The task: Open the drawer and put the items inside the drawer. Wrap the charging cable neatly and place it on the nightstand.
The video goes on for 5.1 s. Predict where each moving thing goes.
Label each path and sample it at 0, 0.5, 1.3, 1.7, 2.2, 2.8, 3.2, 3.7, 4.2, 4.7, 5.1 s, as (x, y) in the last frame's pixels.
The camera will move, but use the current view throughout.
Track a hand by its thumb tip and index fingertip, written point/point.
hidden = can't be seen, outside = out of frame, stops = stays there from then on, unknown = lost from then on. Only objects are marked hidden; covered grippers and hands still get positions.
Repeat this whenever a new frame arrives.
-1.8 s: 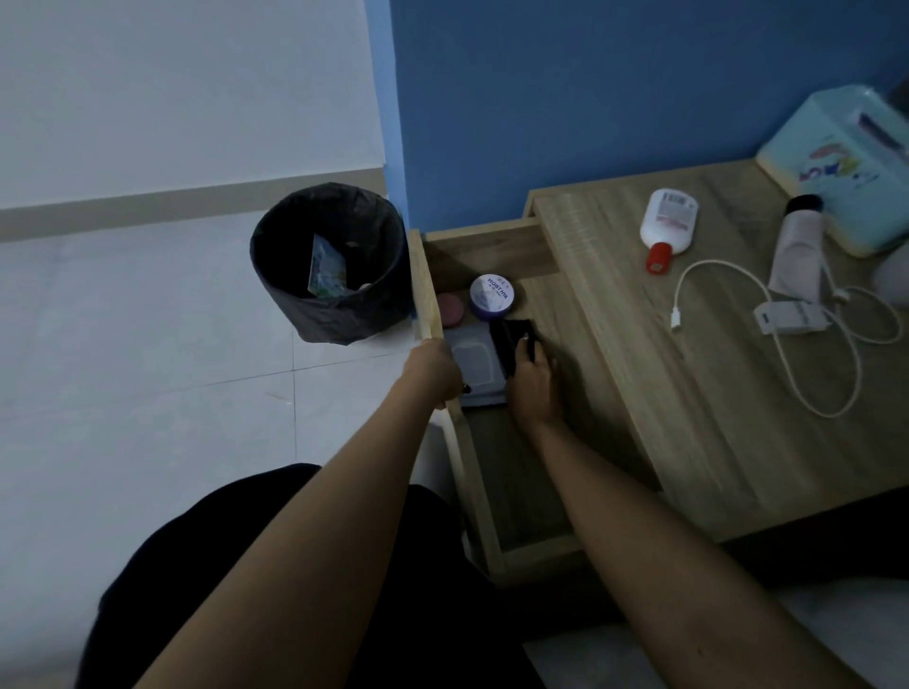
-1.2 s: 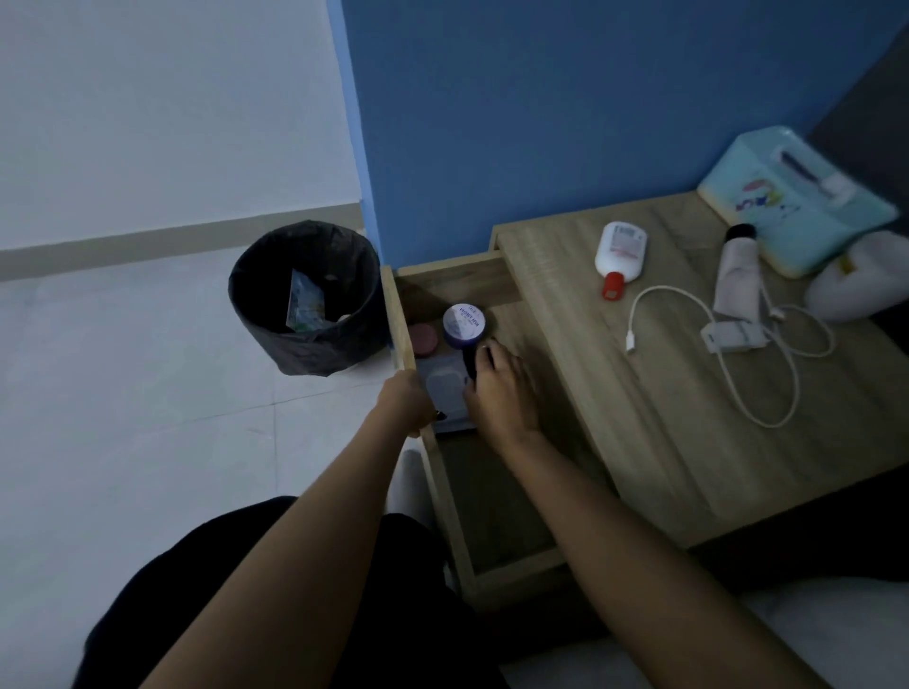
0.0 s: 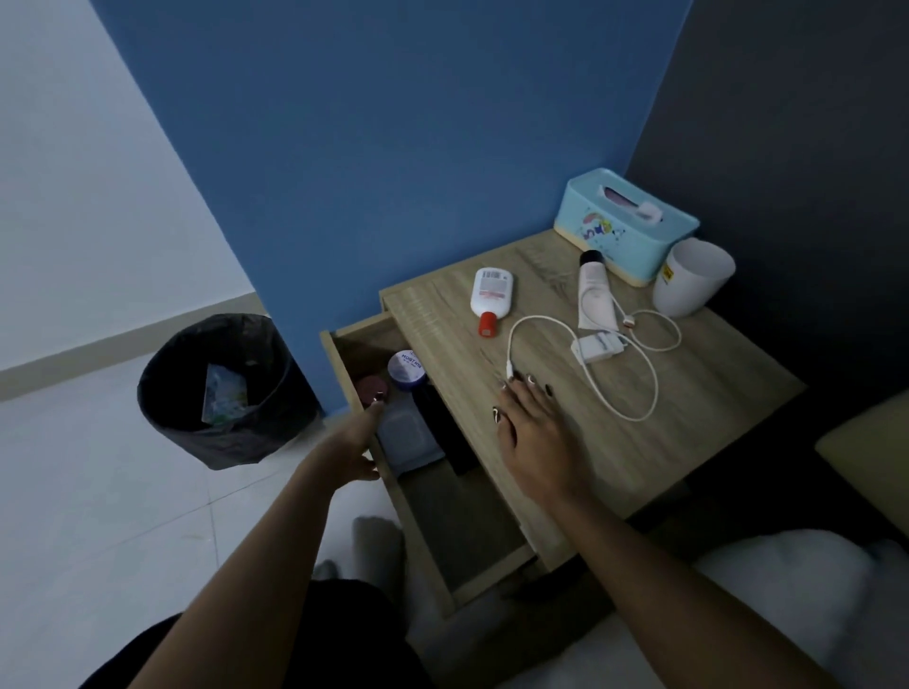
wooden drawer: (423, 457) (460, 448) stops
white charging cable: (596, 362) (596, 362) (596, 362) (594, 333) (613, 284) outside outside outside outside outside outside
left hand: (392, 401)/(386, 419) (470, 373)/(451, 401) (487, 361)/(435, 332) (602, 380)/(616, 344) (583, 251)/(589, 247) outside outside outside outside unknown
right hand: (505, 415)/(504, 391) (504, 414)/(505, 390) (509, 409)/(509, 385) (605, 349)/(611, 343) (632, 295)/(634, 318) outside outside (451, 44)/(461, 104) unknown

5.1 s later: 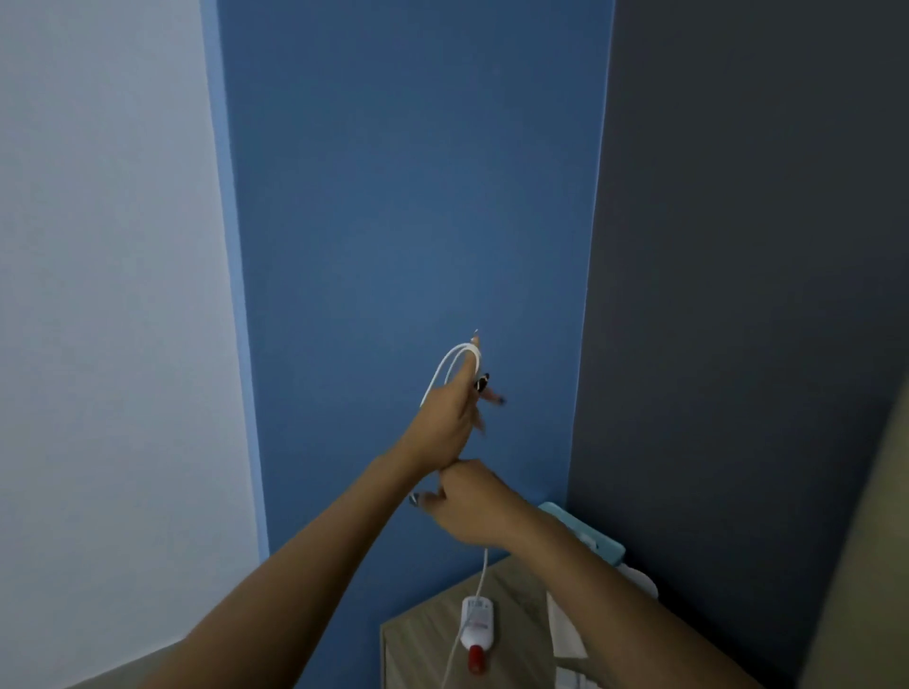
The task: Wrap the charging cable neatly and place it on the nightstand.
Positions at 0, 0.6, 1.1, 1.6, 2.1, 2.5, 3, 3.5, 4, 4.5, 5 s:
white charging cable: (453, 364) (490, 378) (450, 324) (458, 403) (467, 390) (396, 342) (469, 419) (475, 475) (456, 451) (463, 467) (482, 468)
left hand: (478, 363)/(489, 342) (457, 398)/(424, 444) (468, 332)/(474, 351) (439, 388)/(414, 438) (457, 343)/(478, 352) (413, 352)/(426, 369) (450, 433)/(453, 471) (469, 440)/(454, 469) (444, 417)/(446, 454) (443, 431)/(445, 467) (461, 439)/(477, 458)
right hand: (417, 490)/(442, 502) (527, 364)/(516, 372) (412, 439)/(402, 459) (494, 384)/(477, 395) (476, 401)/(471, 426) (424, 441)/(414, 462) (482, 408)/(477, 413) (459, 452)/(448, 447) (467, 453)/(453, 454) (472, 457)/(464, 461) (492, 473)/(488, 463)

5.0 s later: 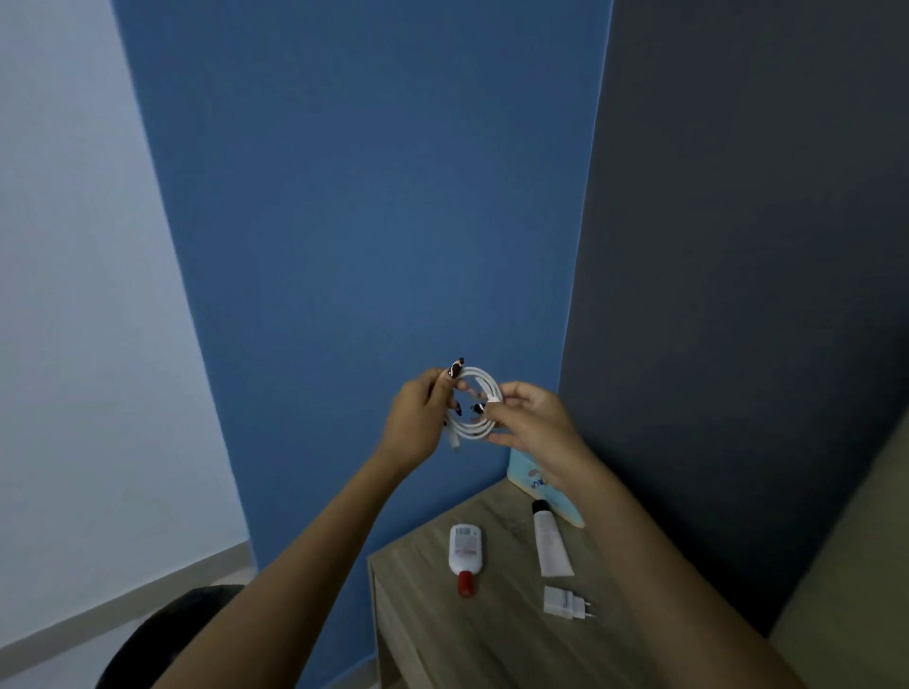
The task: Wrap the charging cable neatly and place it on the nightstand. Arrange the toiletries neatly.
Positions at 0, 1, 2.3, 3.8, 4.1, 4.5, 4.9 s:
white charging cable: (473, 402) (517, 405) (670, 564) (671, 609) stops
white charger plug: (564, 604) (564, 604) (568, 601) (630, 574) (631, 576) (622, 578) (622, 578)
left hand: (448, 371)/(466, 391) (496, 381)/(511, 392) (568, 612)/(567, 580) (639, 580)/(613, 570) (641, 581)/(615, 570) (537, 519)/(531, 511) (437, 544)/(469, 513)
right hand: (484, 406)/(479, 396) (535, 406)/(532, 398) (689, 577)/(691, 565) (682, 617)/(708, 619) (683, 620)/(708, 621) (600, 567)/(616, 545) (533, 534)/(550, 502)

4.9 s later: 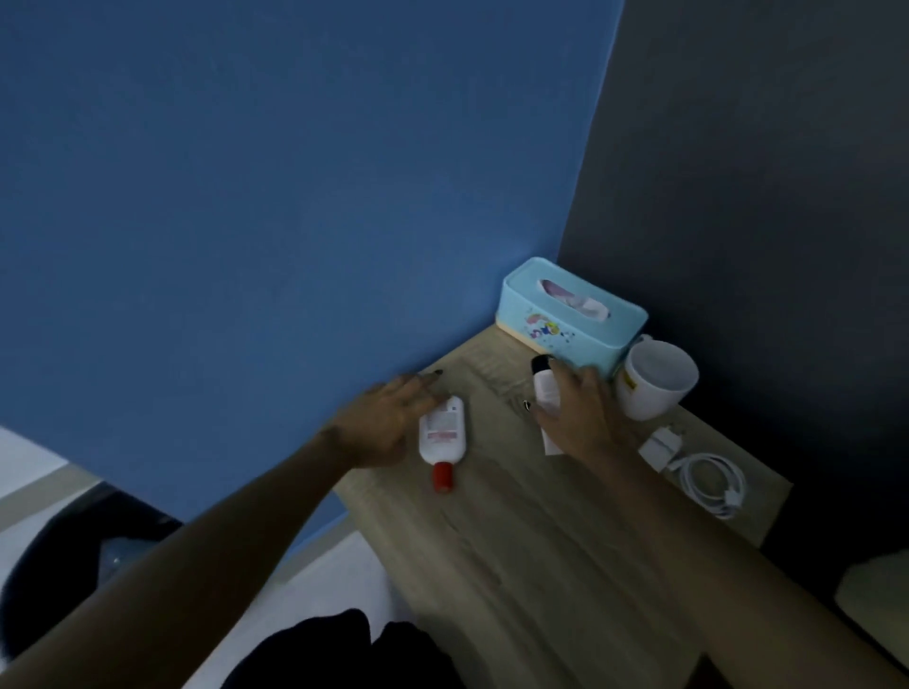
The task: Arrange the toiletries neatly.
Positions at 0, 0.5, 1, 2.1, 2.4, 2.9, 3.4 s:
white bottle with red cap: (442, 438) (457, 422) (452, 386) (472, 358) (495, 327) (503, 328) (504, 329)
pale pink tube with black cap: (547, 402) (561, 417) (546, 383) (554, 363) (557, 349) (549, 340) (548, 339)
left hand: (400, 428)/(443, 384) (463, 433)/(464, 394) (444, 381)/(459, 370) (487, 380)/(458, 355) (517, 356)/(480, 327) (514, 360)/(490, 334) (514, 360)/(490, 333)
right hand: (534, 404)/(559, 359) (530, 394)/(531, 388) (539, 370)/(520, 393) (529, 389)/(551, 386) (529, 374)/(554, 375) stops

